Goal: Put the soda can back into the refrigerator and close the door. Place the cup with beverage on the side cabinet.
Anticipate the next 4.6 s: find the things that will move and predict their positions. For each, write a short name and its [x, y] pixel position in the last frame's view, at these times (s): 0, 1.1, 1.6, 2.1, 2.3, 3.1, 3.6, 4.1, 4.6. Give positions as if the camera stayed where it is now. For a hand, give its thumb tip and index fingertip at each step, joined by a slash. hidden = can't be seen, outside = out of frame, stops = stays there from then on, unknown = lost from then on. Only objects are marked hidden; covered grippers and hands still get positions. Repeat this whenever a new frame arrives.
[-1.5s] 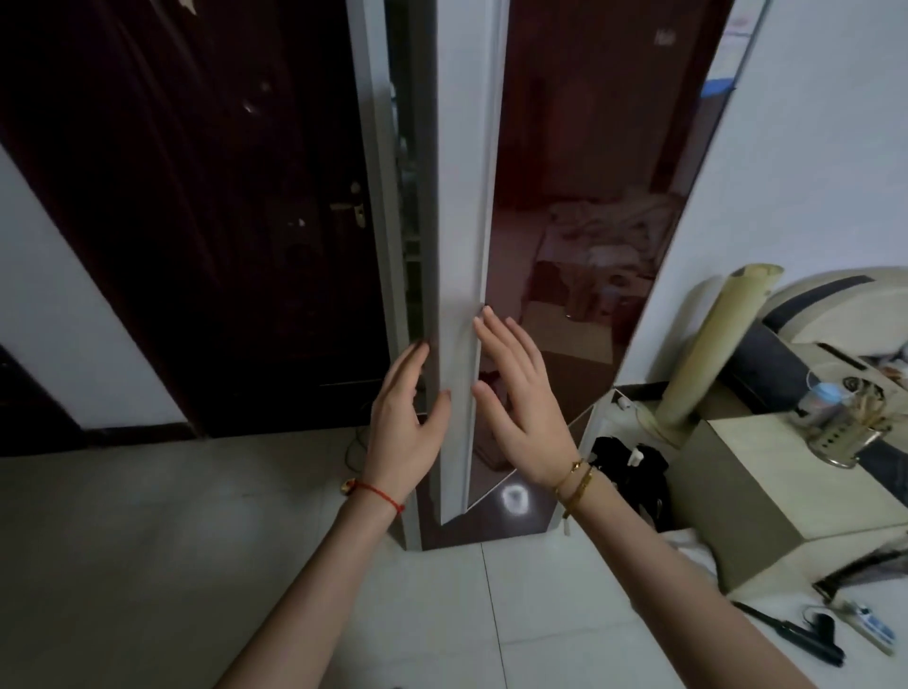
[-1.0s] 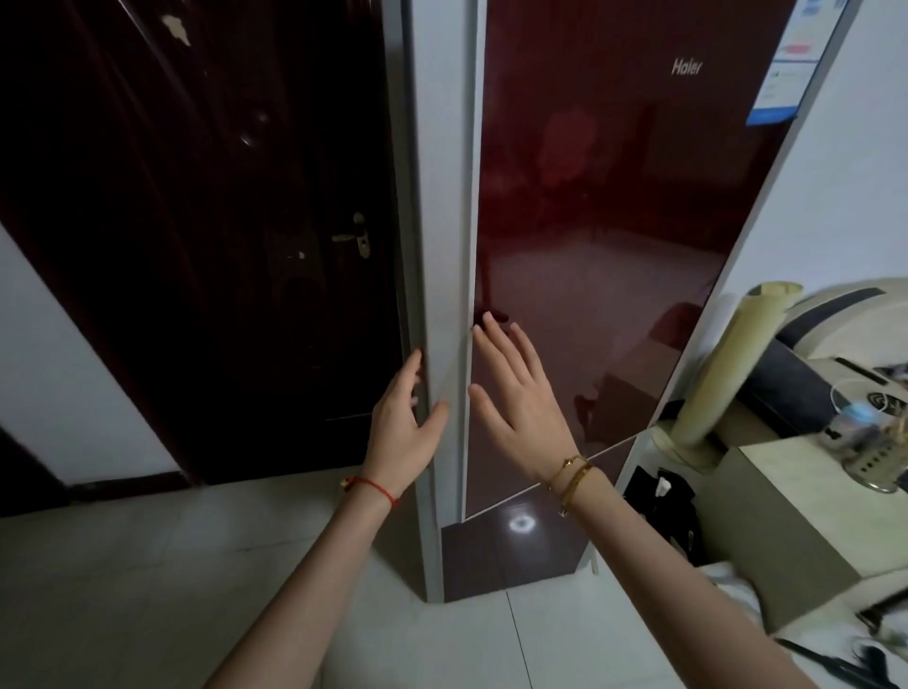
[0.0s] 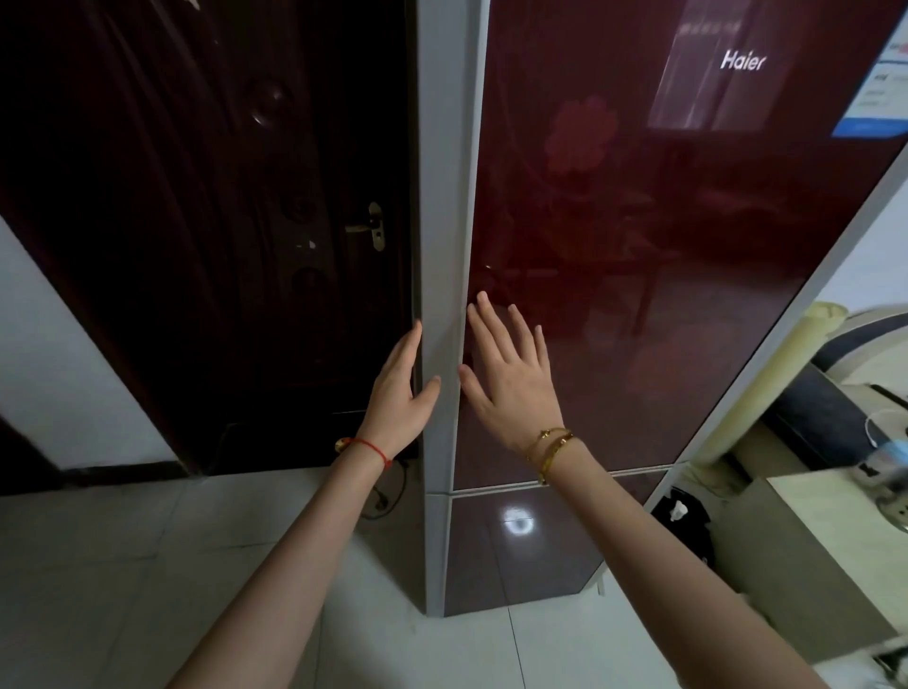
dark red upper refrigerator door: [631, 227] [684, 447] stops
left hand: [439, 375]/[417, 318] [492, 486]/[507, 429] [666, 685]/[699, 626] outside unknown
right hand: [462, 366]/[477, 306] [593, 527]/[629, 470] outside unknown

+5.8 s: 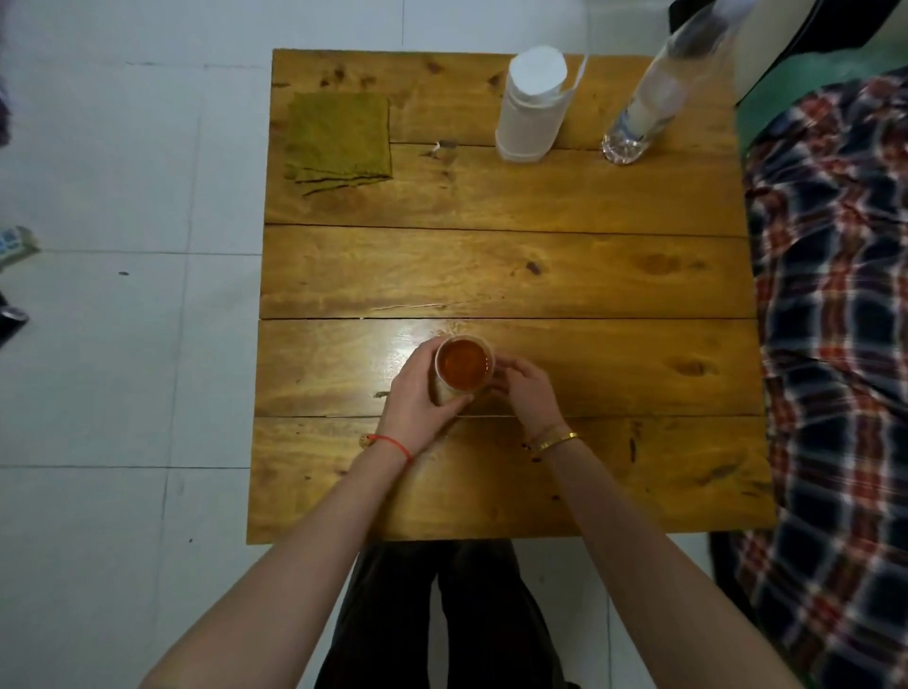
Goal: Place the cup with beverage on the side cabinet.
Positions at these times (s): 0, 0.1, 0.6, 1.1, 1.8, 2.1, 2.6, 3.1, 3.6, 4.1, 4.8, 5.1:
small clear cup of amber beverage: [463, 365] [464, 364] [444, 367] [308, 485] outside outside hidden hidden hidden hidden outside outside
left hand: [473, 397]/[451, 343] [477, 392]/[454, 346] [462, 395]/[430, 347] [324, 588]/[245, 486] outside unknown
right hand: [509, 376]/[490, 366] [507, 376]/[489, 367] [478, 381]/[469, 370] [375, 496]/[353, 490] outside outside unknown

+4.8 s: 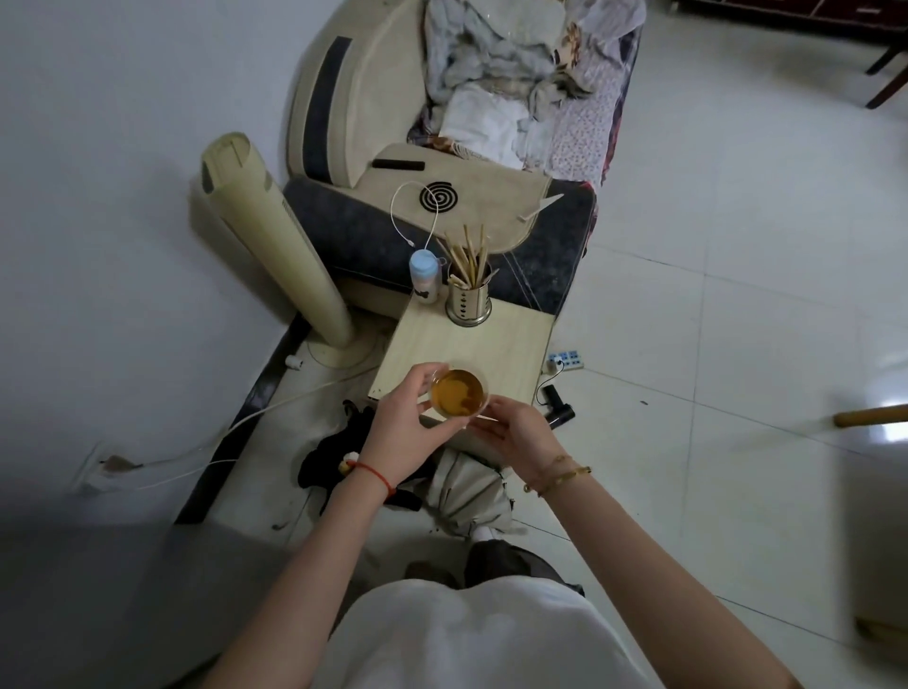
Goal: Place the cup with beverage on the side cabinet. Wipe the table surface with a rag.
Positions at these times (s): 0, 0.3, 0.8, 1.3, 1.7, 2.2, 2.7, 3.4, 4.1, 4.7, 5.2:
small clear cup of amber beverage: [457, 392] [466, 365] [471, 365] [462, 382] [462, 387] [460, 387] [459, 387] [459, 387] [459, 387] hidden hidden
left hand: [470, 419]/[448, 367] [478, 384]/[460, 342] [480, 375]/[468, 344] [468, 391]/[458, 365] [470, 395]/[457, 371] [465, 401]/[446, 368] [442, 406]/[438, 377] [535, 447]/[547, 412] outside outside outside
right hand: [487, 410]/[465, 404] [492, 381]/[473, 376] [490, 377]/[478, 373] [479, 393]/[470, 388] [481, 402]/[471, 396] [483, 397]/[475, 393] [492, 393]/[498, 379] [631, 483]/[641, 457] outside outside outside

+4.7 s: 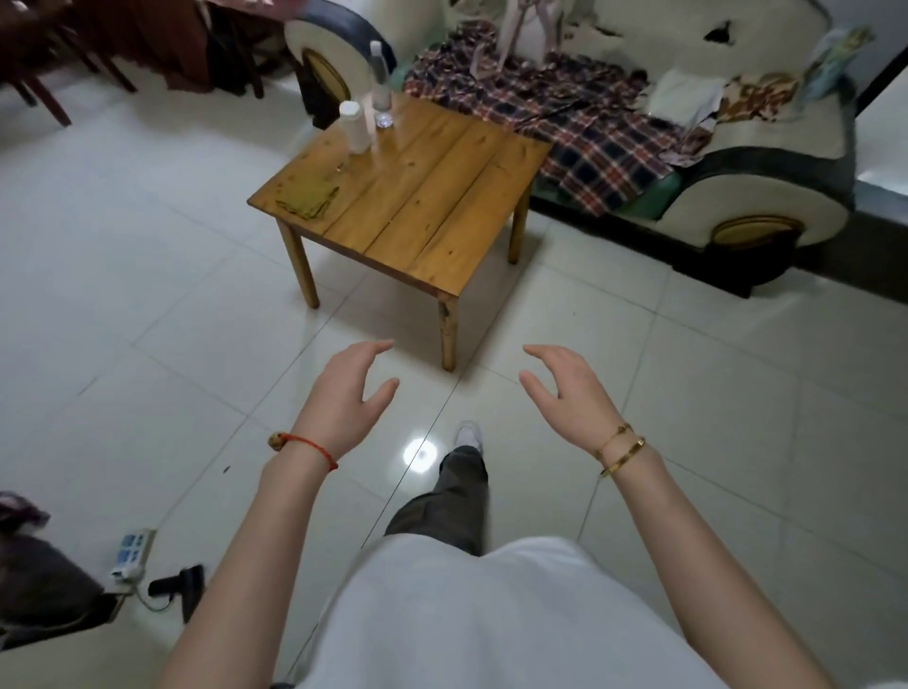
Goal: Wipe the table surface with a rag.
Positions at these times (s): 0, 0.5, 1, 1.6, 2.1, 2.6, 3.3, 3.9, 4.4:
olive green folded rag: [306, 196] [306, 196] [306, 196] [306, 196] [306, 196] [306, 196] [307, 195] [327, 185] [375, 168]
left hand: [395, 378]/[391, 341] [451, 180]/[445, 149] [479, 115]/[468, 94] [499, 105]/[477, 95] [417, 121]/[399, 119] [328, 150]/[317, 153] [312, 206]/[298, 215] [327, 195]/[315, 206] [371, 188]/[356, 191]
right hand: [523, 371]/[525, 347] [550, 169]/[550, 154] [551, 103]/[545, 94] [539, 56]/[522, 56] [452, 71]/[441, 76] [354, 116]/[353, 125] [325, 182]/[329, 184] [333, 173]/[330, 169] [376, 155]/[376, 162]

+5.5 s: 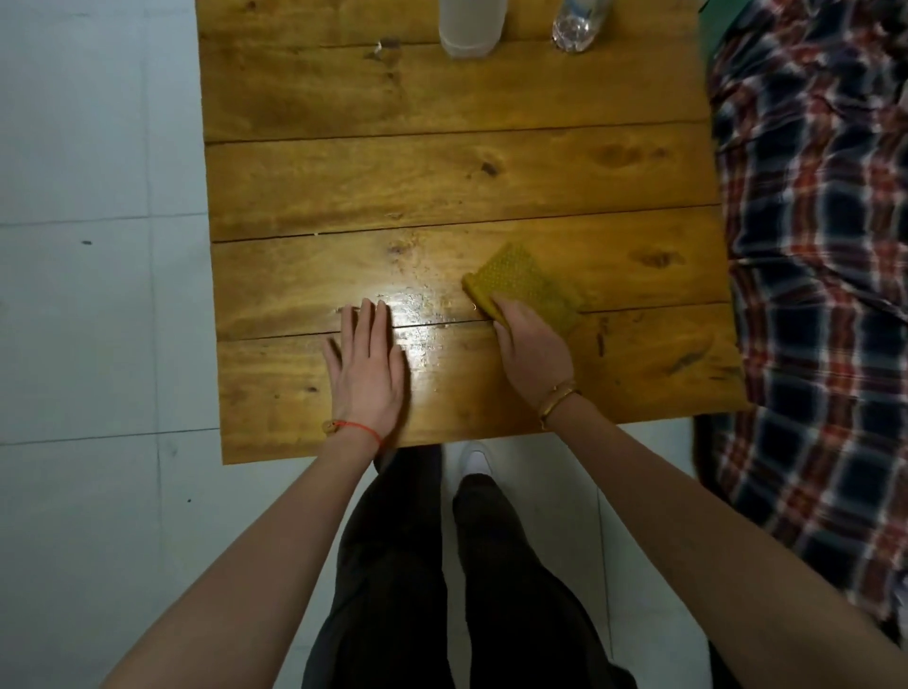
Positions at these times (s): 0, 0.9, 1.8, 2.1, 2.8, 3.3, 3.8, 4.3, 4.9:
olive green folded rag: [522, 293] [490, 242] [477, 238] [467, 180] [468, 234] [555, 277] [497, 259] [463, 192] [473, 146]
left hand: [392, 344]/[378, 304] [373, 279]/[358, 235] [367, 285]/[355, 239] [369, 284]/[355, 239] [369, 284]/[358, 240] [376, 288]/[362, 244] [383, 260]/[370, 216] stops
right hand: [498, 322]/[497, 293] [452, 271]/[469, 229] [450, 278]/[450, 238] [428, 209]/[440, 169] [434, 271]/[440, 230] [517, 301]/[533, 262] [478, 288]/[480, 247] [427, 213]/[444, 171] [441, 156]/[463, 117]

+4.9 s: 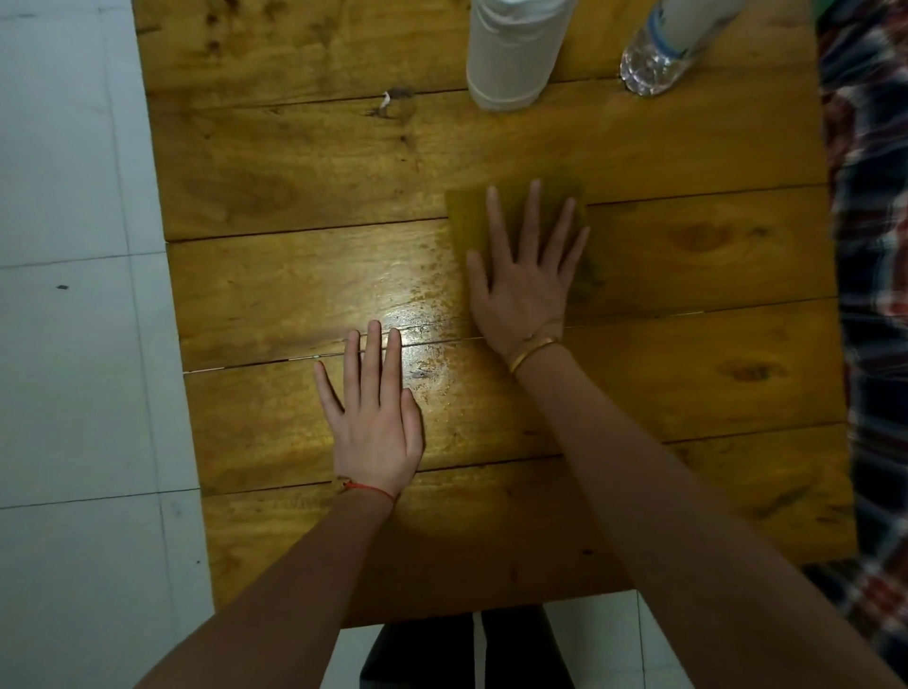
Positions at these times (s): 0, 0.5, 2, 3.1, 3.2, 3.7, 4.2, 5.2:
olive green folded rag: [518, 241] [635, 292] [597, 351] [634, 316] [615, 319] [531, 488] [660, 381] [521, 299]
left hand: [402, 390]/[386, 332] [403, 390]/[389, 333] [393, 358]/[376, 303] [391, 359]/[380, 305] [384, 364]/[375, 309] [393, 474]/[376, 420] [397, 439]/[382, 381] [390, 387]/[377, 328]
right hand: [475, 252]/[502, 196] [596, 287]/[632, 243] [561, 375]/[578, 321] [598, 311]/[644, 275] [569, 314]/[617, 275] [502, 527]/[505, 470] [616, 379]/[655, 335] [476, 319]/[495, 261]

